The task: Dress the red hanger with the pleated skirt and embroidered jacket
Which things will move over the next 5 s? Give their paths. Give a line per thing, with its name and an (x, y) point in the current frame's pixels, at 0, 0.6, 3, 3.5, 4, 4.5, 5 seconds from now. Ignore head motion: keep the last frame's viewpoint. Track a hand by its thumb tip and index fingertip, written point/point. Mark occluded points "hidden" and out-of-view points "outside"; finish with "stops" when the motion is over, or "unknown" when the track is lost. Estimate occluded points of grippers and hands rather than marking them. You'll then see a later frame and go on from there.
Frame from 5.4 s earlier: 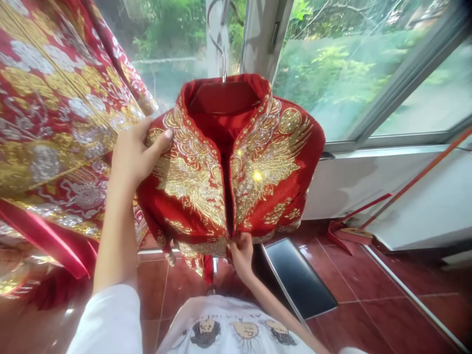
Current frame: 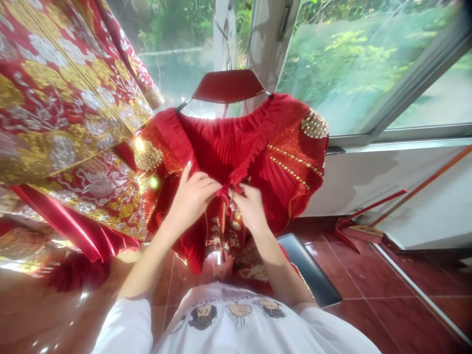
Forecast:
red pleated skirt: (235, 177) (235, 178) (218, 220) (223, 211) (223, 198) (233, 200) (240, 199)
right hand: (227, 188)/(230, 195) (227, 191)/(226, 195) (355, 111)/(320, 148) (334, 123)/(341, 137) (330, 121)/(338, 145) (319, 119)/(322, 141) (332, 140)/(318, 148)

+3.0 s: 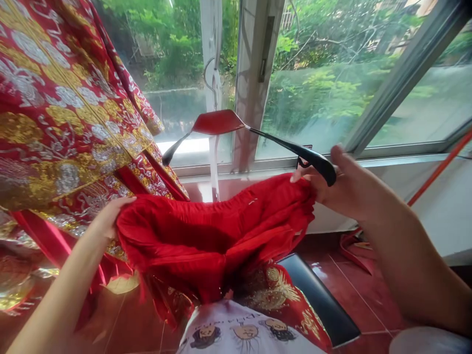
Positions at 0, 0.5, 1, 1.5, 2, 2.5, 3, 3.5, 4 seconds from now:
red pleated skirt: (214, 241) (220, 230) (218, 217) (229, 220) (235, 219) (242, 203) (230, 206) (237, 204) (230, 202)
right hand: (323, 143)/(300, 172) (310, 151)/(317, 163) (305, 150)/(316, 169) (297, 148)/(303, 165) (308, 166)/(301, 171) (321, 115)/(326, 95) (276, 176)/(283, 155) (339, 171)/(325, 152) (284, 197)/(289, 187)

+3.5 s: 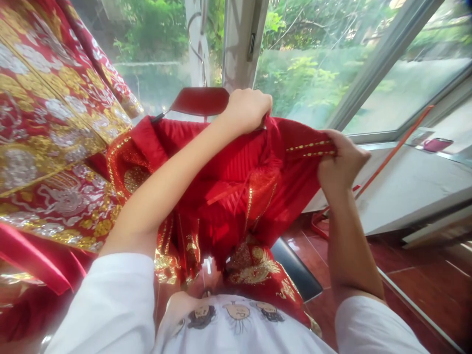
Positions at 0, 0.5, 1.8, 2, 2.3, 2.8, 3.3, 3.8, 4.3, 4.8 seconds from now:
red pleated skirt: (225, 192) (218, 190) (214, 190) (213, 189) (213, 185) (213, 182) (216, 182) (214, 180) (221, 190) (227, 181)
right hand: (321, 156)/(309, 137) (271, 182)/(276, 173) unknown

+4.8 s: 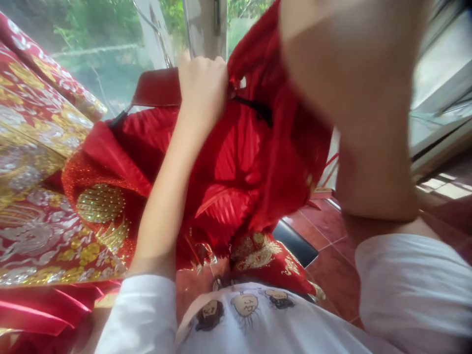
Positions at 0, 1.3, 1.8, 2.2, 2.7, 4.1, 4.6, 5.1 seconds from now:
red pleated skirt: (218, 177) (207, 171) (208, 174) (204, 177) (206, 178) (205, 181) (205, 198) (192, 197)
left hand: (229, 84)/(218, 84) (171, 252)/(173, 254) (194, 242)/(206, 238) (207, 261)/(206, 253) (210, 238)/(214, 240) unknown
right hand: outside/(265, 25) (219, 229)/(213, 223) (207, 239)/(209, 240) (209, 236)/(211, 246) (212, 237)/(213, 244) (198, 209)/(194, 220) (220, 109)/(214, 80) unknown

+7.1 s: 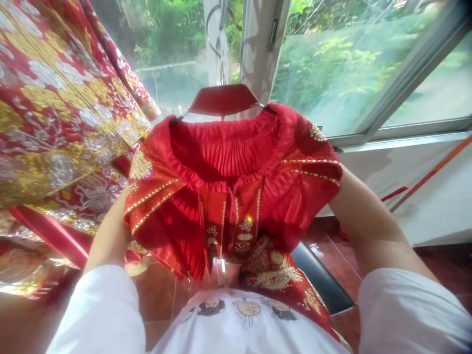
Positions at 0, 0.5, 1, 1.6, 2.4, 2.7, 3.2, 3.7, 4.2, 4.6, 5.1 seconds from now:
red pleated skirt: hidden (225, 187) (229, 188) (229, 181) stops

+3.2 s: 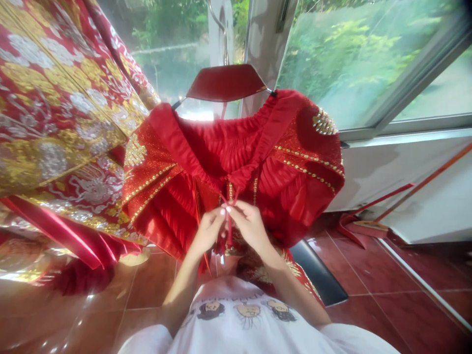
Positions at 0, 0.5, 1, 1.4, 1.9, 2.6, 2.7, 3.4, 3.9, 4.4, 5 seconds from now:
left hand: (225, 208)/(230, 221) (225, 203)/(227, 203) (221, 201)/(216, 191) (216, 204)/(217, 199) (224, 211)/(227, 205) (218, 210)/(218, 205) (220, 212)/(221, 207) (207, 223)/(199, 217) (175, 208)/(173, 209) (75, 191)/(61, 183) (221, 182)/(224, 171)
right hand: (226, 207)/(222, 207) (226, 212)/(225, 218) (226, 210)/(224, 215) (222, 208)/(220, 210) (225, 204)/(227, 211) (231, 208)/(224, 207) (226, 213)/(220, 209) (223, 224)/(218, 221) (268, 205)/(263, 211) (329, 148)/(322, 150) (247, 166)/(237, 149)

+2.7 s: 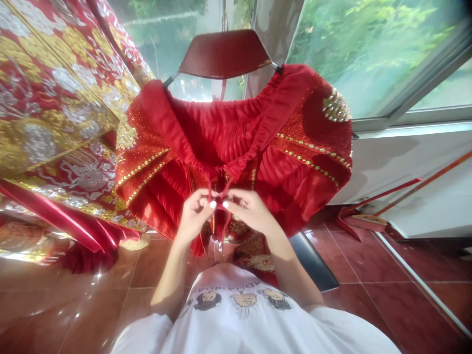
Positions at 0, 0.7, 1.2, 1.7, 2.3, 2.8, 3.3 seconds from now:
red pleated skirt: (232, 162) (230, 164) (231, 164) (227, 162) (229, 168) (228, 170) (225, 175)
left hand: (214, 202)/(216, 197) (201, 213)/(193, 206) (168, 197)/(166, 198) (63, 177)/(47, 168) (216, 171)/(220, 159) (218, 157)/(221, 155) (185, 128)/(179, 128)
right hand: (221, 203)/(215, 199) (218, 214)/(213, 211) (264, 196)/(259, 202) (336, 135)/(327, 138) (245, 155)/(234, 136) (251, 147)/(239, 150) (290, 110)/(284, 94)

